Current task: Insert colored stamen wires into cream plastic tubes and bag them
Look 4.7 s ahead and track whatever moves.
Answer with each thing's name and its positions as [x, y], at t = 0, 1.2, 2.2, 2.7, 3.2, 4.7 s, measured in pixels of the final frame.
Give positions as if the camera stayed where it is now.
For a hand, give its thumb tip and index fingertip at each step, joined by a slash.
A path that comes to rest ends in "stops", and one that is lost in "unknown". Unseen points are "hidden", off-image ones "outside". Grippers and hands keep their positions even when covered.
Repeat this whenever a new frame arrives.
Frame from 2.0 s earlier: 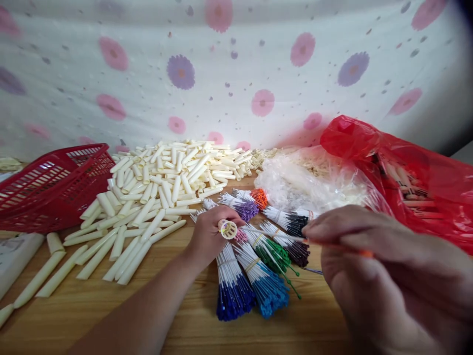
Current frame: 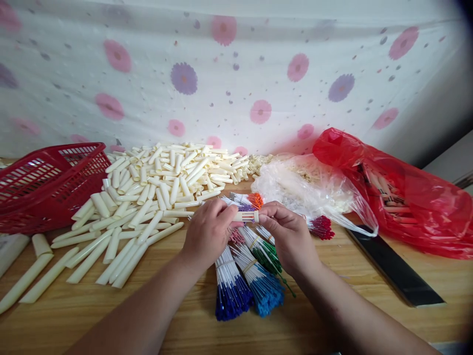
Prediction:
cream slotted plastic tube: [246, 217] [254, 228] [223, 212] [233, 231] [235, 236] [246, 220]
dark blue stamen wire: hidden hidden [244, 220] [257, 232] [279, 251] hidden
left hand: [242, 220]/[236, 215] [258, 241]/[254, 241] [242, 226]/[239, 231] [243, 227]/[245, 227] [248, 230]/[246, 231] [246, 228]/[236, 220]
right hand: [260, 219]/[257, 222] [251, 292]/[254, 295] [250, 222]/[247, 219] unknown

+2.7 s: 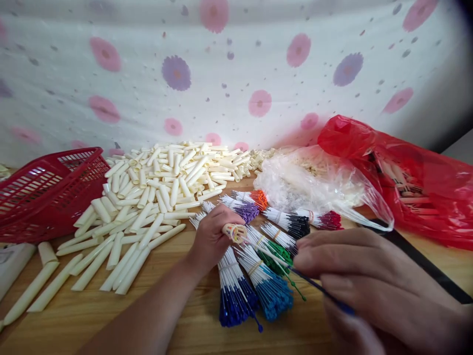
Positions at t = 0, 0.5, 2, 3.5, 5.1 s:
cream slotted plastic tube: [234, 233] [236, 238] [248, 221] [266, 248] [229, 231]
dark blue stamen wire: [259, 236] [285, 262] hidden hidden hidden
left hand: [245, 228]/[247, 228] [250, 232]/[248, 232] [248, 230]/[238, 220] [256, 258]/[254, 264] [242, 226]/[238, 225]

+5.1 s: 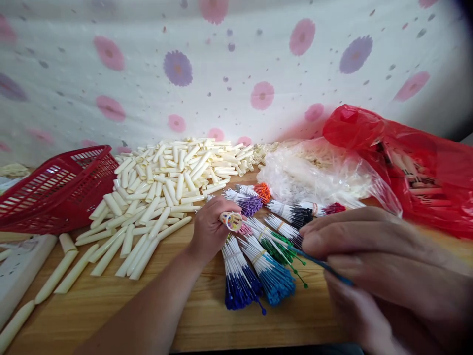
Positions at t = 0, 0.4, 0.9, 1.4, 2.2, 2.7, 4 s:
cream slotted plastic tube: [231, 221] [236, 227] [237, 228] [236, 228] [244, 214] [247, 211] hidden
light blue stamen wire: [314, 260] [272, 243] [272, 242] hidden hidden hidden hidden
purple stamen bundle: [245, 203] [245, 203] [245, 203] [245, 203] [245, 203] [245, 203] [210, 213]
left hand: [244, 216]/[241, 215] [249, 221]/[247, 219] [247, 221]/[246, 219] [250, 223]/[249, 221] [243, 224]/[242, 210] [248, 220]/[239, 212] [186, 233]/[189, 232]
right hand: [316, 293]/[329, 282] [285, 252]/[278, 267] [282, 249]/[274, 257] unknown

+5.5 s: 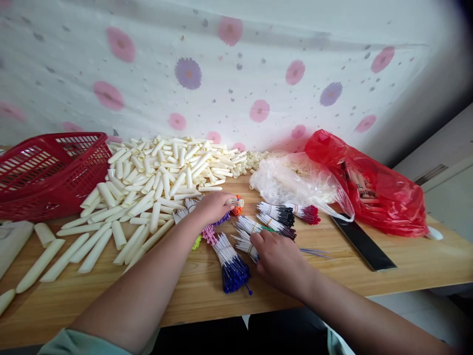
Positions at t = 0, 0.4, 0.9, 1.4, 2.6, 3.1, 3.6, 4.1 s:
cream slotted plastic tube: [235, 202] [230, 203] [219, 190] [231, 200] [223, 198] [225, 200] [233, 212] [239, 219]
green stamen wire: hidden hidden hidden hidden [249, 202] [238, 215] [302, 217] [272, 215]
light blue stamen bundle: [250, 248] [267, 195] [238, 190] stops
left hand: [231, 205]/[236, 200] [228, 206]/[230, 203] [227, 193]/[224, 195] [240, 208]/[233, 214] [240, 207]/[237, 215] [244, 209]/[243, 214] [246, 213]/[241, 214] [251, 218]/[243, 222]
right hand: [262, 260]/[256, 250] [270, 194]/[265, 189] [262, 213]/[261, 217] [263, 245]/[264, 247] [259, 200]/[255, 196] [248, 206]/[247, 206] [306, 228]/[308, 220] [280, 223]/[279, 225]

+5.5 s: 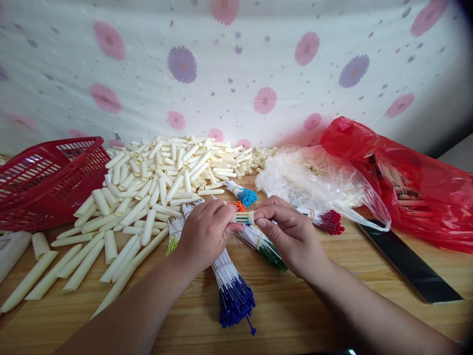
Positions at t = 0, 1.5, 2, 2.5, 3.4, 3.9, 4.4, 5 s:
cream slotted plastic tube: [242, 218] [238, 209] [253, 236] [267, 257] [225, 212] [227, 217] [233, 232] [240, 231]
dark brown stamen wire: hidden hidden hidden hidden [249, 212] [251, 221] [317, 262] [259, 233]
dark brown stamen bundle: hidden [283, 237] [280, 254] [276, 251] [270, 247] stops
left hand: [247, 228]/[233, 222] [239, 218]/[231, 219] [244, 239]/[255, 236] [257, 253]/[273, 248] [245, 222]/[244, 228] [248, 226]/[248, 232] [246, 228]/[244, 226] [248, 232]/[248, 222]
right hand: [258, 221]/[252, 227] [289, 245]/[291, 240] [282, 263]/[282, 258] [281, 246]/[279, 249] [258, 213]/[253, 205] [259, 218]/[255, 219] [338, 283]/[344, 279] [268, 244]/[260, 246]

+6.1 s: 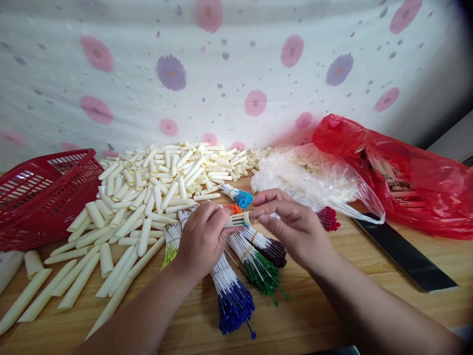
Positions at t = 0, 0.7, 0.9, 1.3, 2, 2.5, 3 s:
cream slotted plastic tube: [237, 220] [229, 217] [227, 215] [221, 215] [224, 212] [219, 211] [223, 215]
black stamen bundle: hidden [271, 220] [268, 218] [253, 224] [275, 233] [280, 223] [276, 222]
left hand: [235, 224]/[229, 217] [235, 221]/[235, 221] [241, 223]/[240, 213] [241, 221]/[239, 212] [242, 218]/[240, 205] [238, 216]/[237, 215] [239, 219]/[238, 218]
right hand: [265, 209]/[258, 213] [279, 227]/[279, 217] [273, 226]/[271, 214] [246, 234]/[254, 225] [249, 221]/[249, 204] [282, 207]/[278, 210] [286, 216]/[286, 222]

